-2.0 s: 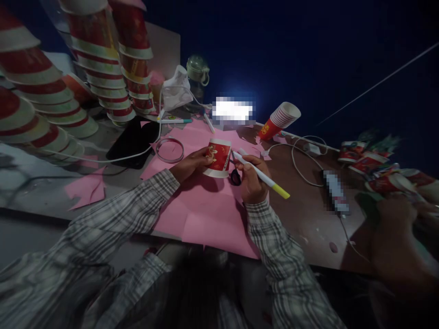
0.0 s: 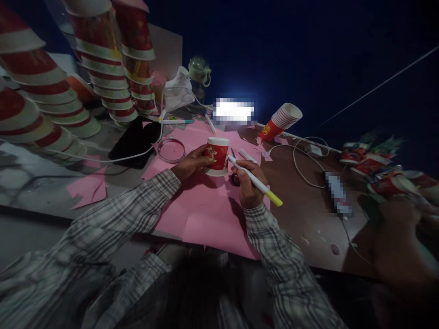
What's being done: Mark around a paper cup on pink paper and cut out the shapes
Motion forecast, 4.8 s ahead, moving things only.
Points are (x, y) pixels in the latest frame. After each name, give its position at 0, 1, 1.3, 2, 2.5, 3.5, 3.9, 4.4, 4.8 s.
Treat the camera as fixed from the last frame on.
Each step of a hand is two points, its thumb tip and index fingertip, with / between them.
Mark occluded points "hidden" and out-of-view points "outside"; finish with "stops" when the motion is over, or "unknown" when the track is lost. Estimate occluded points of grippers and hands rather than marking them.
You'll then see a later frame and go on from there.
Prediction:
white marker with yellow end: (255, 181) (258, 183) (260, 183) (264, 182) (263, 171) (268, 172) stops
right hand: (239, 170)/(234, 164) (244, 172)/(237, 166) (243, 172)/(235, 167) (244, 173)/(237, 169) (257, 160)/(252, 152) (256, 165)/(247, 162) (244, 167)/(242, 167) stops

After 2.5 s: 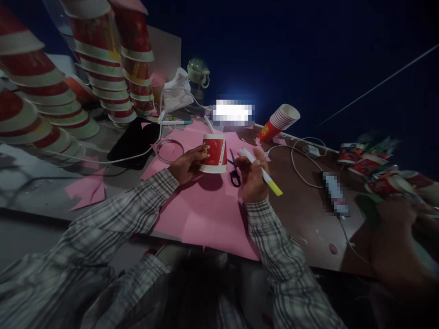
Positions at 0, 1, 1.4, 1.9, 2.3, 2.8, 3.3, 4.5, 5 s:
left hand: (209, 156)/(215, 148) (217, 156)/(220, 151) (219, 158)/(220, 154) (218, 158)/(222, 154) (218, 158)/(222, 154) (217, 157)/(222, 154) (216, 156)/(223, 151) (219, 164)/(223, 151) (218, 162)/(221, 151)
right hand: (256, 161)/(251, 153) (254, 166)/(246, 163) (243, 168)/(241, 168) (241, 169)/(239, 169) (242, 167)/(240, 167) (245, 166)/(243, 166) (248, 165)/(246, 165) (240, 168)/(239, 168) (240, 169)/(239, 169)

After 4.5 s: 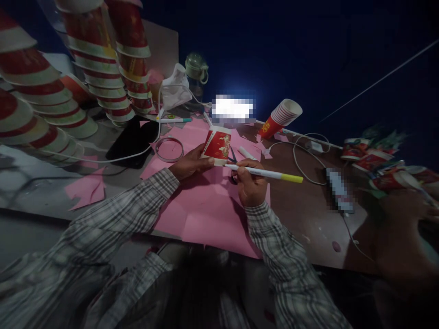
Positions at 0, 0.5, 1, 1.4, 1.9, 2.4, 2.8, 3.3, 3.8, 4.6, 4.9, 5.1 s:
left hand: (218, 162)/(222, 148) (217, 160)/(220, 149) (216, 156)/(220, 146) (215, 156)/(218, 147) (215, 156)/(218, 148) (214, 156)/(218, 147) (212, 153)/(219, 146) (208, 148)/(217, 145) (217, 160)/(220, 147) (216, 155)/(220, 146) (215, 155)/(221, 146) (216, 158)/(223, 147)

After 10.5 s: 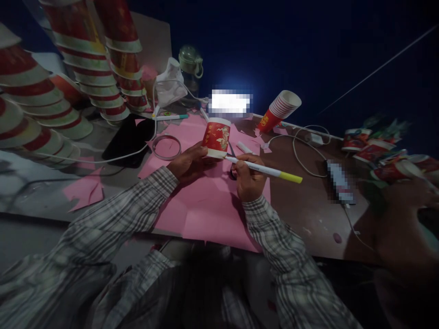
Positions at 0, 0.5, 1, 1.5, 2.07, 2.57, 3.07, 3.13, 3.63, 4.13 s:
red paper cup with gold pattern: (217, 138) (216, 138) (216, 140) (216, 139) (214, 137) (215, 139) (215, 140) (215, 140) (218, 146) (217, 149)
white marker with yellow end: (263, 169) (262, 171) (264, 170) (265, 170) (264, 170) (266, 171) (269, 169) (267, 169) (257, 170) (255, 174)
left hand: (210, 149)/(216, 143) (213, 151)/(217, 144) (214, 153)/(217, 144) (214, 151)/(217, 144) (214, 151)/(217, 144) (214, 153)/(217, 146) (213, 155)/(217, 144) (213, 155)/(217, 143) (213, 159)/(222, 144) (218, 152)/(227, 149)
right hand: (239, 160)/(237, 160) (238, 161)/(235, 160) (241, 159)/(238, 159) (242, 159)/(239, 158) (240, 162)/(238, 160) (242, 160)/(239, 159) (252, 158)/(248, 152) (253, 157)/(250, 149) (247, 160)/(240, 146) (246, 165)/(235, 150)

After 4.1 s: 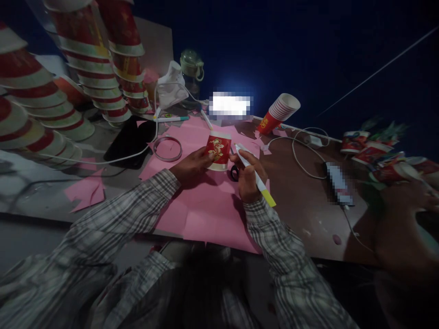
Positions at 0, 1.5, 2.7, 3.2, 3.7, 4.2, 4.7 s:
right hand: (247, 166)/(235, 152) (235, 166)/(231, 160) (240, 163)/(237, 156) (239, 167)/(235, 161) (240, 164)/(237, 156) (242, 165)/(238, 157) (238, 164)/(237, 156)

